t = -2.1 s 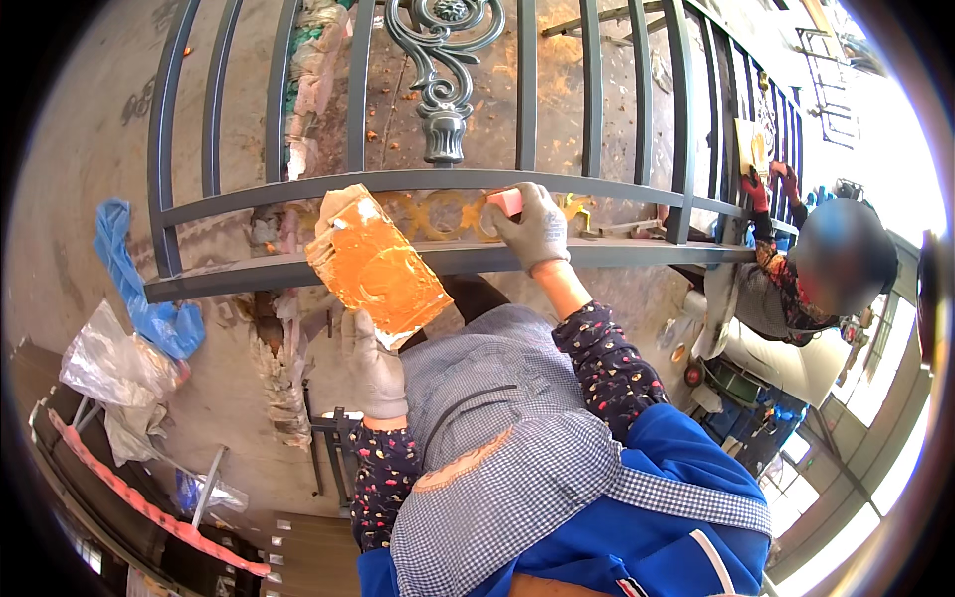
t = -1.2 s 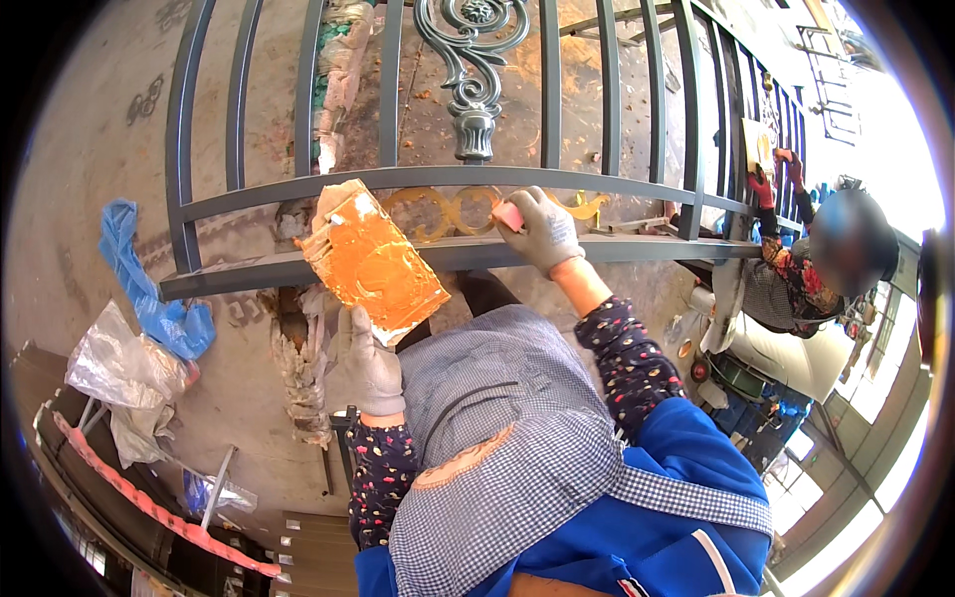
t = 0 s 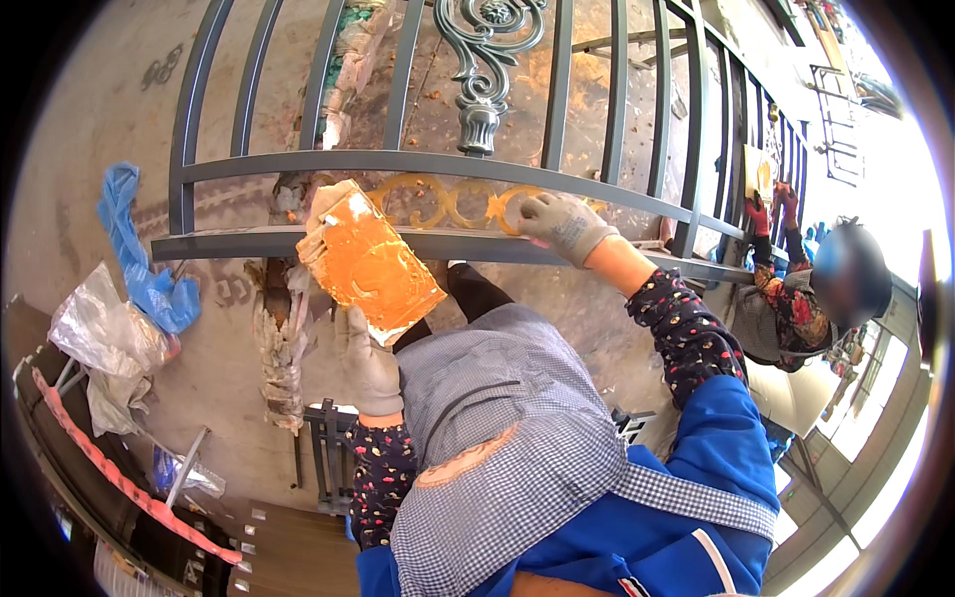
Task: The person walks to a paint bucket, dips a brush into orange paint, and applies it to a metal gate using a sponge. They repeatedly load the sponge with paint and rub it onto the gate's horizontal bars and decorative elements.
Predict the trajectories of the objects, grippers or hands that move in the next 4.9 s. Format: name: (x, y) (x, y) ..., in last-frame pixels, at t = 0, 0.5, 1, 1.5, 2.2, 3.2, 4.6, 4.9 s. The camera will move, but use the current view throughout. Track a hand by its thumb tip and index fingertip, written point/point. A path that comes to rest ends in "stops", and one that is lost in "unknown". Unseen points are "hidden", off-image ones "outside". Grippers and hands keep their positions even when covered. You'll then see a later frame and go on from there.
cardboard palette with orange paint: (369, 264) (367, 265) (363, 256) (341, 253) (265, 292) (266, 290) (251, 290) (252, 290)
small pink sponge: (536, 240) (528, 219) (444, 274) (380, 321) (367, 195) (392, 192) (397, 183) (406, 190)
left hand: (375, 319)/(358, 296) (371, 319)/(360, 302) (346, 306)/(361, 280) (323, 306)/(346, 280) (253, 339)/(266, 311) (254, 339)/(270, 310) (238, 337)/(257, 309) (238, 337)/(260, 307)
right hand: (547, 234)/(530, 229) (536, 223)/(521, 210) (445, 291)/(443, 248) (379, 329)/(375, 298) (369, 207)/(368, 179) (380, 206)/(392, 179) (380, 192)/(409, 176) (386, 201)/(406, 178)

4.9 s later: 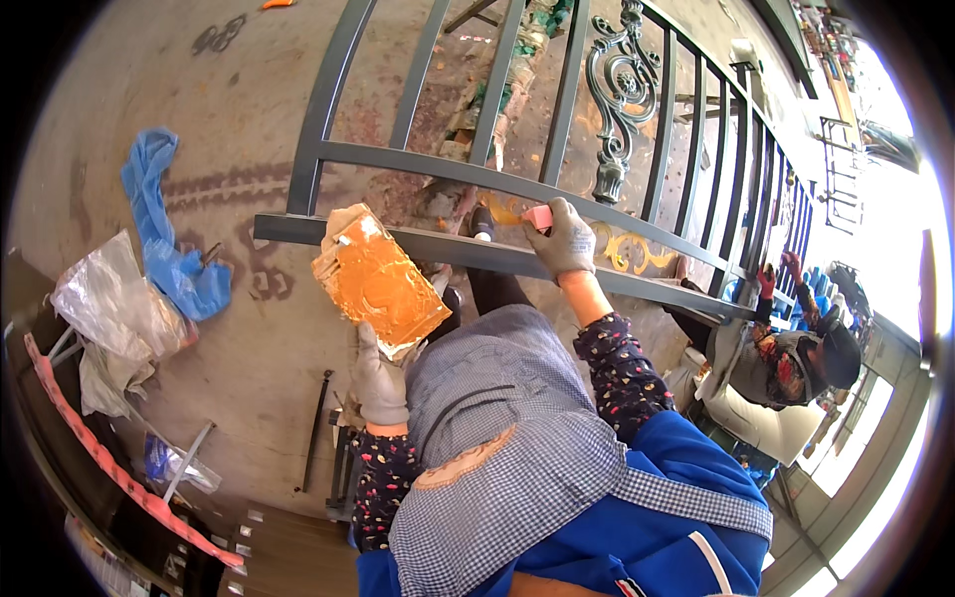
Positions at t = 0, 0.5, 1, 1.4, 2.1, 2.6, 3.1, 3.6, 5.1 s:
cardboard palette with orange paint: (379, 281) (380, 284) (383, 284) (386, 285) (394, 282) (397, 294) (443, 291) (478, 270) (436, 297)
small pink sponge: (539, 216) (539, 229) (528, 224) (531, 228) (527, 231) (537, 244) (562, 241) (527, 315) (523, 210)
left hand: (361, 325)/(378, 300) (360, 330)/(381, 306) (366, 332)/(376, 304) (368, 331)/(379, 305) (375, 329)/(377, 302) (392, 341)/(389, 317) (448, 337)/(441, 320) (479, 319)/(486, 299) (439, 342)/(428, 324)
right hand: (520, 222)/(539, 206) (531, 237)/(533, 214) (519, 230)/(521, 208) (521, 233)/(527, 214) (534, 239)/(527, 222) (545, 242)/(535, 238) (562, 252)/(555, 236) (528, 326)/(528, 304) (519, 219)/(533, 200)

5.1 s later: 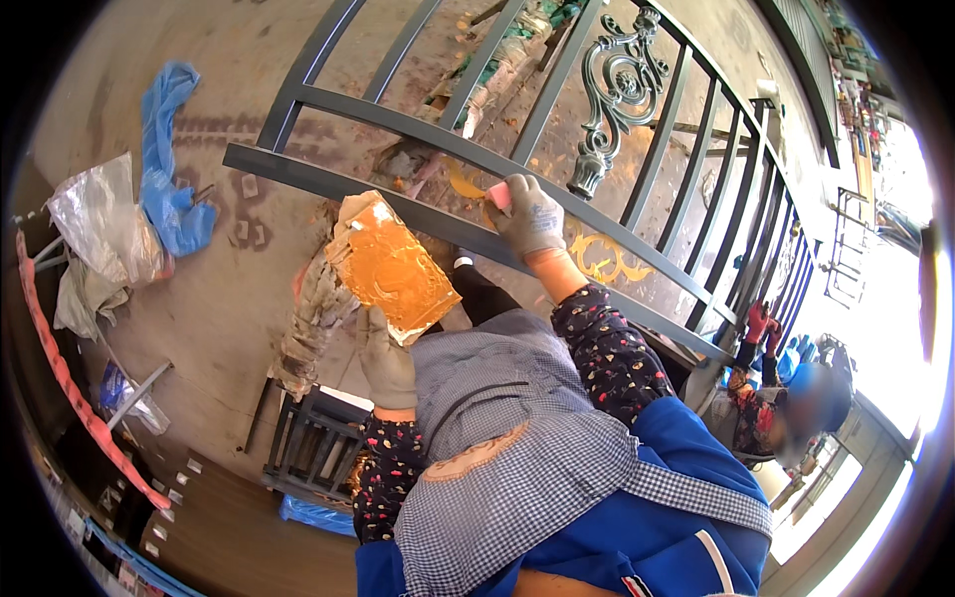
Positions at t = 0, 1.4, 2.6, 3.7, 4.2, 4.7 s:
cardboard palette with orange paint: (391, 267) (377, 241) (394, 272) (409, 273) (440, 253) (454, 249)
small pink sponge: (500, 196) (543, 209) (518, 243) (544, 223) (522, 275) (497, 303)
left hand: (384, 314)/(378, 294) (350, 278)/(357, 257) (379, 321)/(382, 300) (391, 320)/(401, 304) (428, 300)/(442, 286) (442, 297)/(454, 283)
right hand: (494, 205)/(512, 188) (533, 211)/(557, 212) (535, 241)/(517, 236) (546, 231)/(540, 211) (526, 289)/(526, 256) (495, 311)/(498, 288)

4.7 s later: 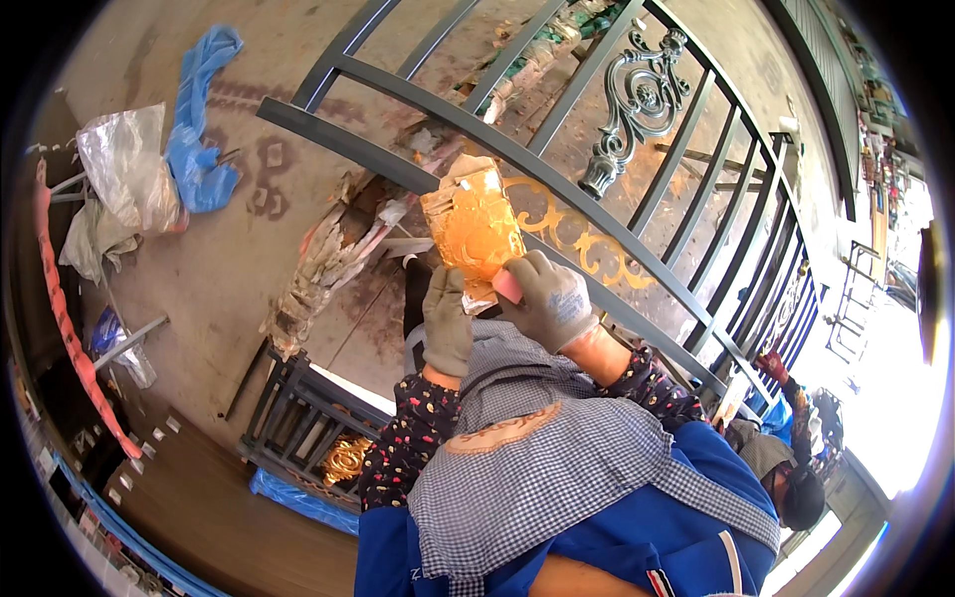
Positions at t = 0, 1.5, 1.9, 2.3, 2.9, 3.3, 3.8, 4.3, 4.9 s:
cardboard palette with orange paint: (473, 228) (439, 244) (439, 242) (440, 241) (448, 237) (451, 221) (467, 205) (467, 217) (481, 221)
small pink sponge: (507, 285) (581, 235) (581, 251) (581, 266) (586, 236) (576, 223) (577, 227) (584, 239) (620, 273)
left hand: (454, 272)/(467, 262) (416, 282)/(424, 270) (413, 276)/(421, 264) (417, 278)/(425, 267) (425, 277)/(430, 259) (416, 250)/(425, 238) (429, 228)/(443, 225) (428, 239)/(442, 230) (443, 243)/(456, 233)
right hand: (504, 293)/(511, 270) (577, 243)/(571, 224) (592, 264)/(578, 255) (585, 264)/(580, 254) (576, 239)/(593, 227) (568, 224)/(588, 223) (572, 229)/(591, 231) (581, 240)/(599, 246) (611, 270)/(628, 272)

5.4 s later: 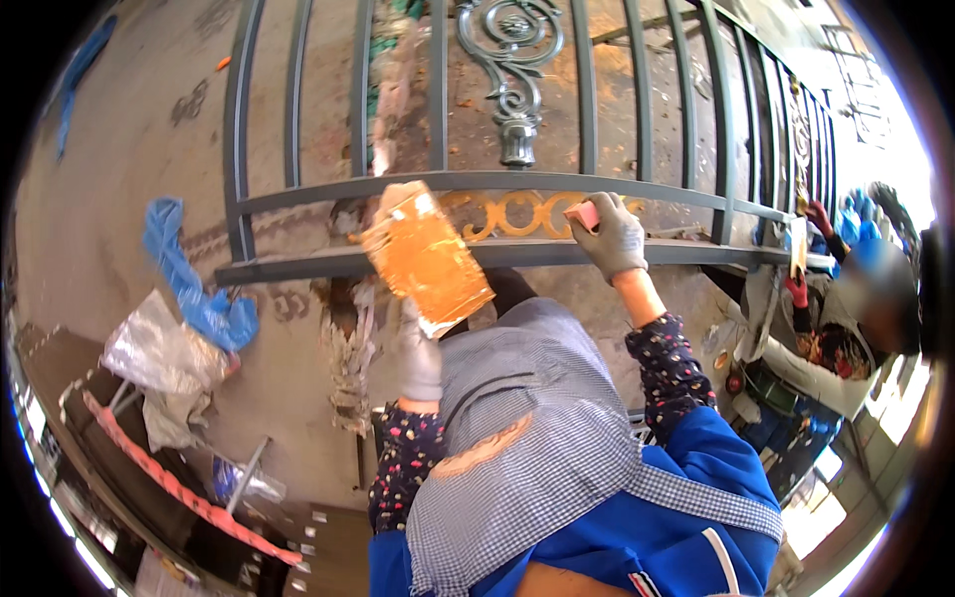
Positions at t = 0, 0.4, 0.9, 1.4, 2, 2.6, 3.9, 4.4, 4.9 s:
cardboard palette with orange paint: (427, 260) (463, 238) (482, 230) (476, 241) (496, 244) (452, 260) (421, 282) (418, 286) (414, 294)
small pink sponge: (582, 215) (513, 282) (517, 290) (605, 228) (556, 253) (596, 208) (516, 229) (499, 222) (541, 210)
left hand: (419, 304)/(416, 286) (458, 287)/(461, 264) (489, 288)/(486, 267) (457, 285)/(467, 261) (471, 287)/(485, 263) (434, 303)/(444, 279) (424, 328)/(414, 310) (432, 329)/(413, 313) (404, 341)/(408, 316)
right hand: (570, 224)/(586, 206) (512, 294)/(516, 266) (521, 302)/(526, 279) (595, 237)/(608, 214) (566, 269)/(548, 239) (589, 220)/(595, 195) (532, 226)/(511, 225) (511, 222)/(489, 214) (513, 213)/(493, 212)

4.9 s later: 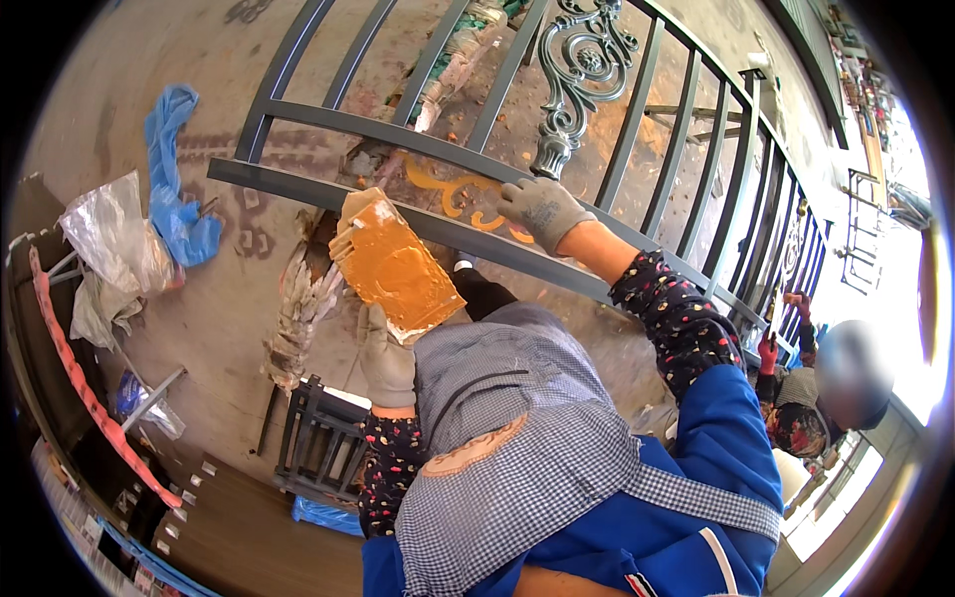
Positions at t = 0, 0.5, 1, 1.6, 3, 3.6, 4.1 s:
cardboard palette with orange paint: (395, 266) (400, 261) (415, 249) (412, 246) (424, 227) (437, 228) (434, 232)
small pink sponge: (548, 230) (589, 235) (558, 267) (582, 271) (614, 250) (635, 265) (620, 271)
left hand: (369, 310)/(380, 287) (372, 306)/(382, 283) (401, 297)/(391, 278) (378, 288)/(393, 264) (385, 262)/(398, 237) (397, 263)/(412, 240) (394, 270)/(409, 248)
right hand: (520, 223)/(502, 215) (590, 245)/(578, 226) (563, 267)/(550, 259) (588, 272)/(581, 262) (601, 246)/(622, 249) (623, 266)/(640, 257) (614, 283)/(619, 262)

